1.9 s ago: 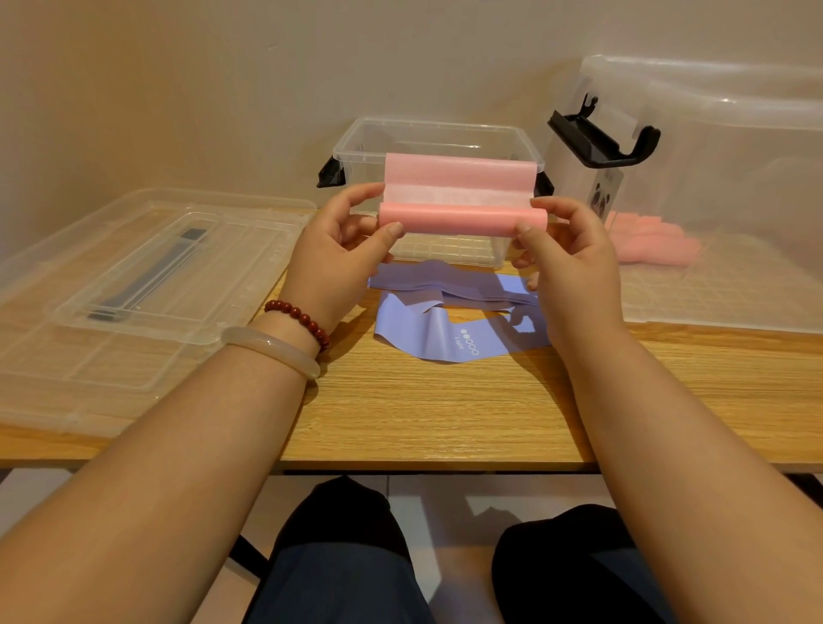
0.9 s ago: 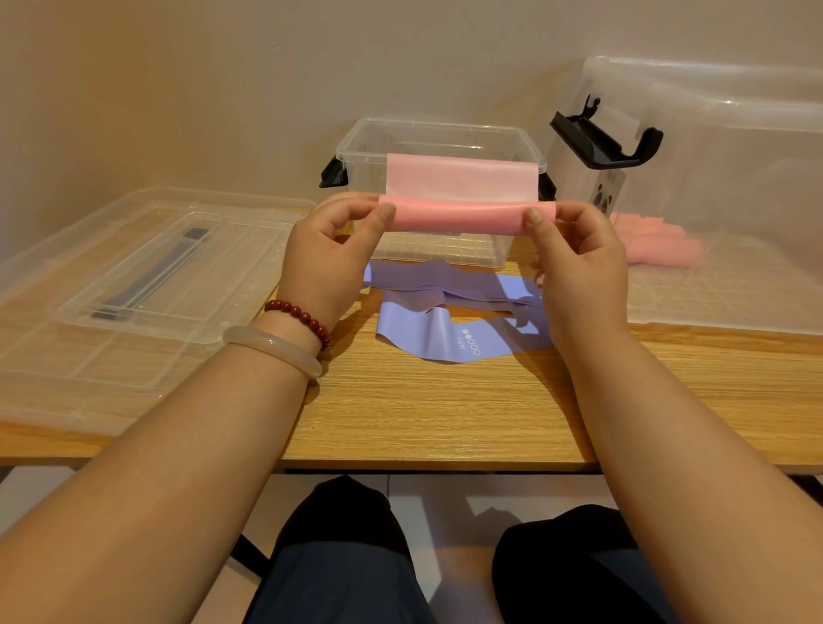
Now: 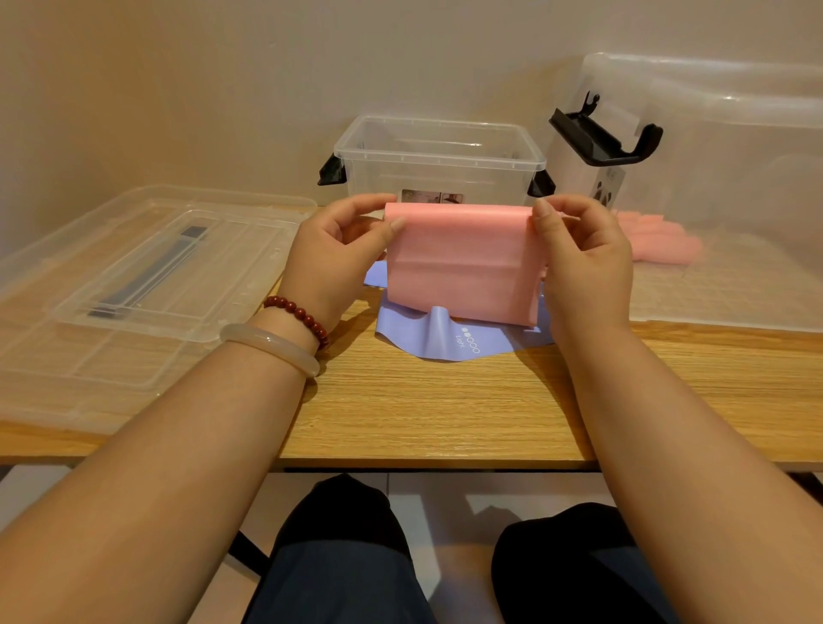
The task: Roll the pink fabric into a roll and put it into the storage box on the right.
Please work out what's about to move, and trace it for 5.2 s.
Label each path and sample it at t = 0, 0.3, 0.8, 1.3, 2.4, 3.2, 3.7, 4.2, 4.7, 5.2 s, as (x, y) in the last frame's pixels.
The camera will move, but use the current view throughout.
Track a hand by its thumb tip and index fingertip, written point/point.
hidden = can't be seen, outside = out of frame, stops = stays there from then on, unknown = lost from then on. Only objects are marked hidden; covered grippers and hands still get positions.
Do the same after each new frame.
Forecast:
pink fabric band: (463, 251) (460, 248) (461, 245) (455, 241) (460, 241) (450, 243) (458, 237) (450, 228) (459, 220) (448, 224)
left hand: (395, 218)/(397, 196) (385, 207)/(392, 202) (393, 218)/(395, 191) (388, 213)/(385, 186) (393, 212)/(405, 206) (384, 209)/(392, 210) (398, 224)/(385, 194) (389, 214)/(387, 211) (398, 218)/(385, 178) (393, 221)/(389, 197)
right hand: (540, 200)/(540, 200) (537, 206)/(535, 201) (535, 199)/(533, 201) (523, 211)/(528, 202) (528, 203)/(535, 198) (516, 214)/(522, 195) (516, 218)/(516, 210) (501, 227)/(512, 204) (512, 221)/(512, 210) (489, 239)/(501, 205)

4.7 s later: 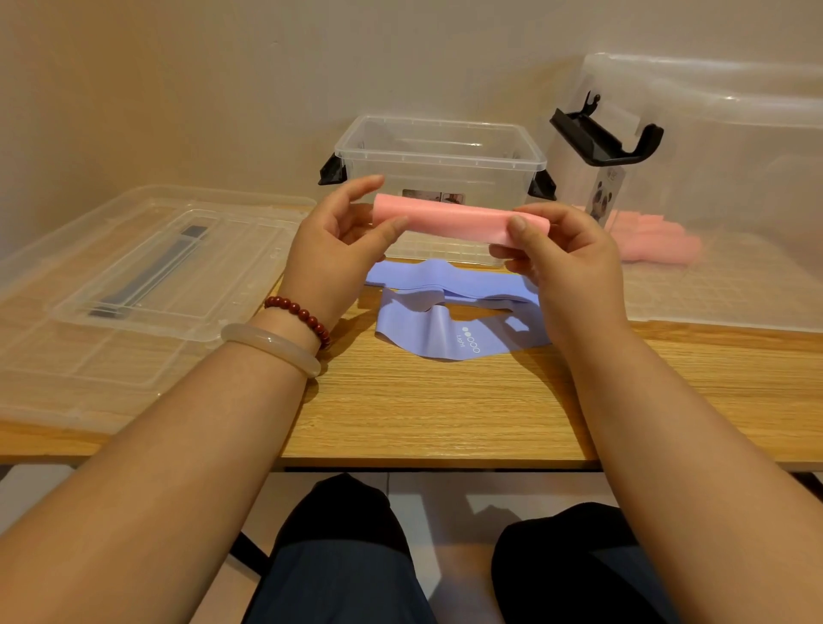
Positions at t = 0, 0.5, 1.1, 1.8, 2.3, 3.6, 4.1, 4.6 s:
pink fabric band: (459, 220) (449, 224) (478, 186) outside outside (688, 39) (650, 156) (634, 207)
left hand: (398, 218)/(385, 178) (393, 221)/(389, 196) (417, 177)/(400, 136) outside outside (671, 40)/(668, 16) (663, 48)/(624, 31) (648, 44)/(626, 36)
right hand: (512, 221)/(512, 210) (490, 239)/(502, 204) (525, 196)/(531, 164) outside outside (711, 48)/(699, 47) (686, 174)/(684, 152) (666, 235)/(669, 213)

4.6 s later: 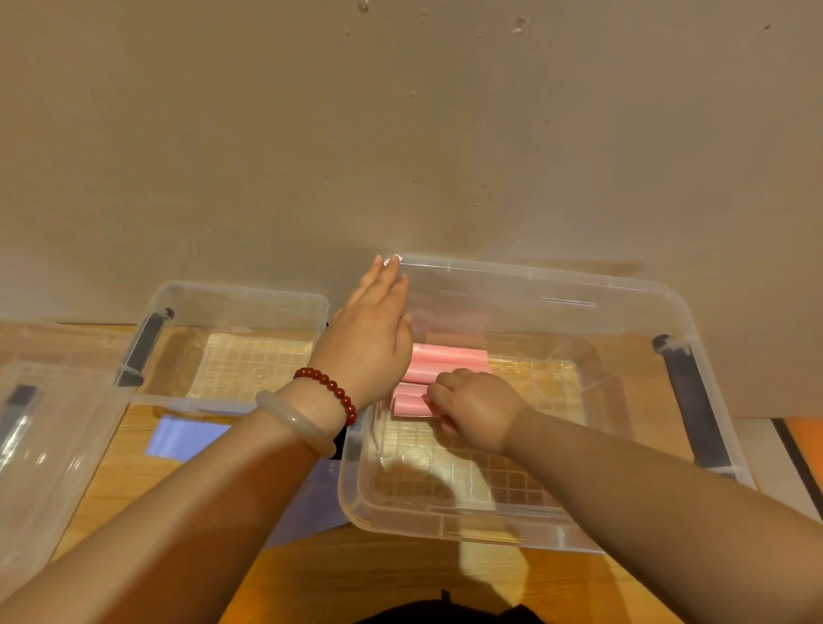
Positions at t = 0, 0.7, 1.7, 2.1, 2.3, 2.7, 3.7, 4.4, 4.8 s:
left hand: (402, 307)/(402, 265) (377, 313)/(398, 265) stops
right hand: (443, 425)/(445, 410) (436, 409)/(421, 396) (437, 419)/(427, 412) (446, 416)/(433, 405) (462, 436)/(449, 421) (427, 416)/(423, 399) (454, 392)/(478, 366) (480, 436)/(480, 409) (468, 414)/(472, 399)

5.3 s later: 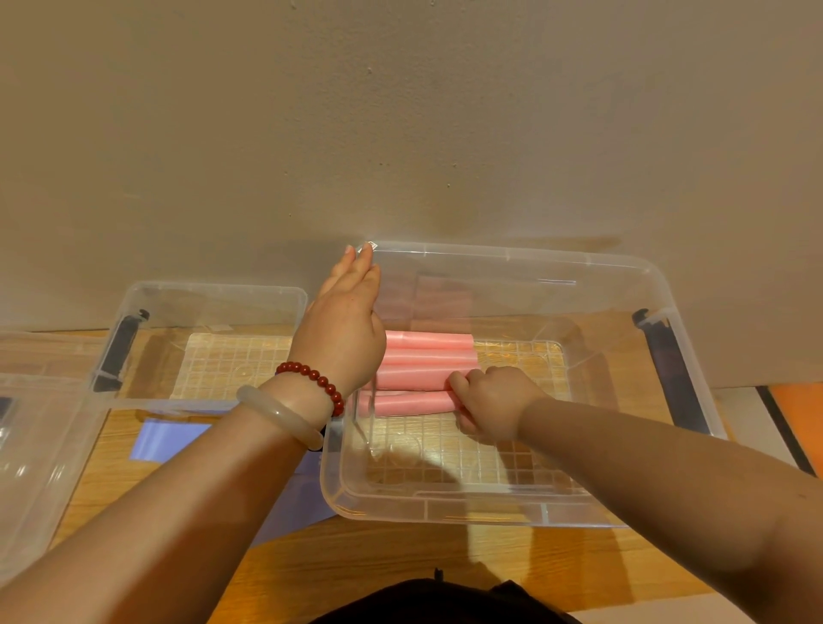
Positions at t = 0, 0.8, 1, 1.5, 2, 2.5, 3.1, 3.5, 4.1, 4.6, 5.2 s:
pink fabric band: (422, 378) (425, 374) (424, 373) (423, 376) (411, 377) (421, 377) (415, 375) (412, 395) stops
left hand: (354, 302)/(373, 253) (356, 301)/(373, 255) (357, 301)/(374, 253) (355, 302)/(374, 253) (356, 301)/(375, 252) (356, 302)/(375, 253) (357, 303)/(374, 254) (356, 303)/(372, 250) (321, 290)/(325, 244) (247, 330)/(242, 270) (140, 332)/(149, 282)
right hand: (454, 404)/(458, 383) (448, 397)/(454, 387) (448, 395)/(453, 384) (447, 390)/(459, 368) (435, 421)/(415, 365) (448, 356)/(462, 320) (436, 363)/(473, 336) (413, 344)/(444, 308) (368, 308)/(396, 261) (285, 325)/(307, 254) (167, 335)/(190, 278)

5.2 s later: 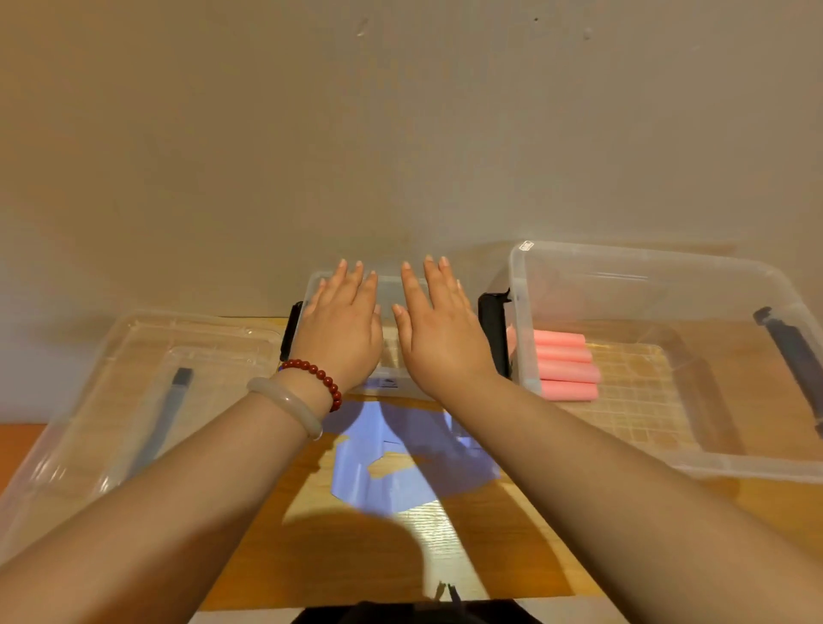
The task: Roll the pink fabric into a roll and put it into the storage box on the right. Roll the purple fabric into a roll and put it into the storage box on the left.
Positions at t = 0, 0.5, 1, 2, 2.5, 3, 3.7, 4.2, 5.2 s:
purple fabric band: (401, 425) (401, 425) (401, 425) (401, 425) (401, 425) (394, 424) (400, 445) (393, 426) (396, 410)
left hand: (371, 299)/(369, 262) (388, 339)/(388, 305) (389, 394)/(383, 347) (390, 470)/(392, 426) (379, 463)/(377, 425) (380, 466)/(383, 431) (375, 456)/(380, 414) (372, 439)/(388, 453) (376, 410)/(392, 400)
right hand: (398, 301)/(409, 259) (402, 346)/(411, 320) (398, 390)/(405, 348) (396, 468)/(403, 429) (415, 457)/(422, 429) (407, 462)/(410, 431) (421, 461)/(411, 452) (400, 431)/(404, 449) (393, 405)/(389, 407)

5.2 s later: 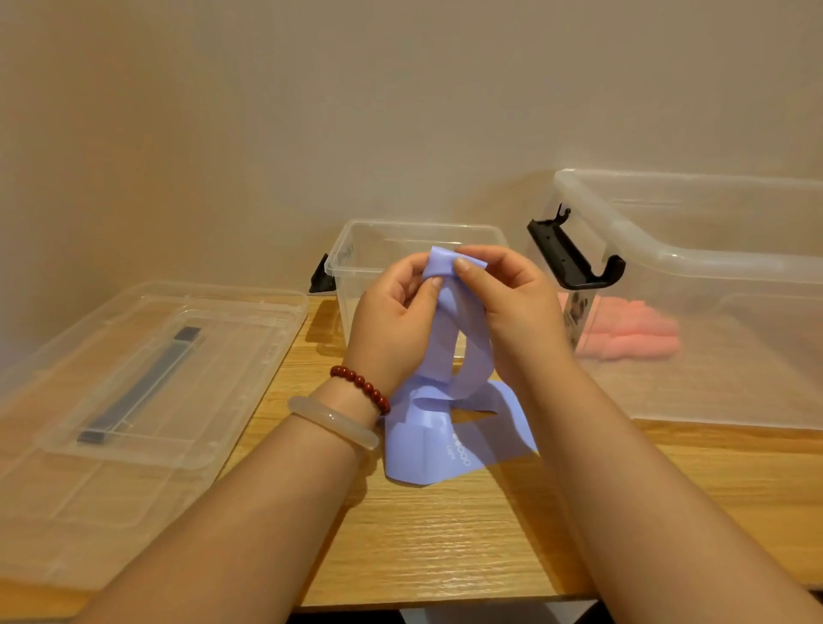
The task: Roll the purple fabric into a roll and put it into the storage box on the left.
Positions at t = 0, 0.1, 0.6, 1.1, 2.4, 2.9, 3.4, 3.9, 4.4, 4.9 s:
purple fabric band: (450, 315) (447, 327) (446, 340) (445, 352) (444, 350) (442, 349) (443, 347) (445, 344) stops
left hand: (434, 277)/(453, 260) (431, 289)/(448, 272) (434, 304)/(445, 295) (430, 302)/(443, 302) (432, 314)/(442, 297) (425, 312)/(435, 301) (425, 310)/(432, 293) (426, 310)/(427, 274) (425, 304)/(428, 274) (423, 297)/(424, 273)
right hand: (455, 264)/(453, 257) (452, 276)/(450, 266) (456, 290)/(455, 285) (462, 309)/(447, 297) (460, 305)/(451, 299) (456, 309)/(453, 297) (461, 311)/(453, 298) (465, 305)/(453, 294) (452, 306)/(452, 287) (450, 303)/(447, 282)

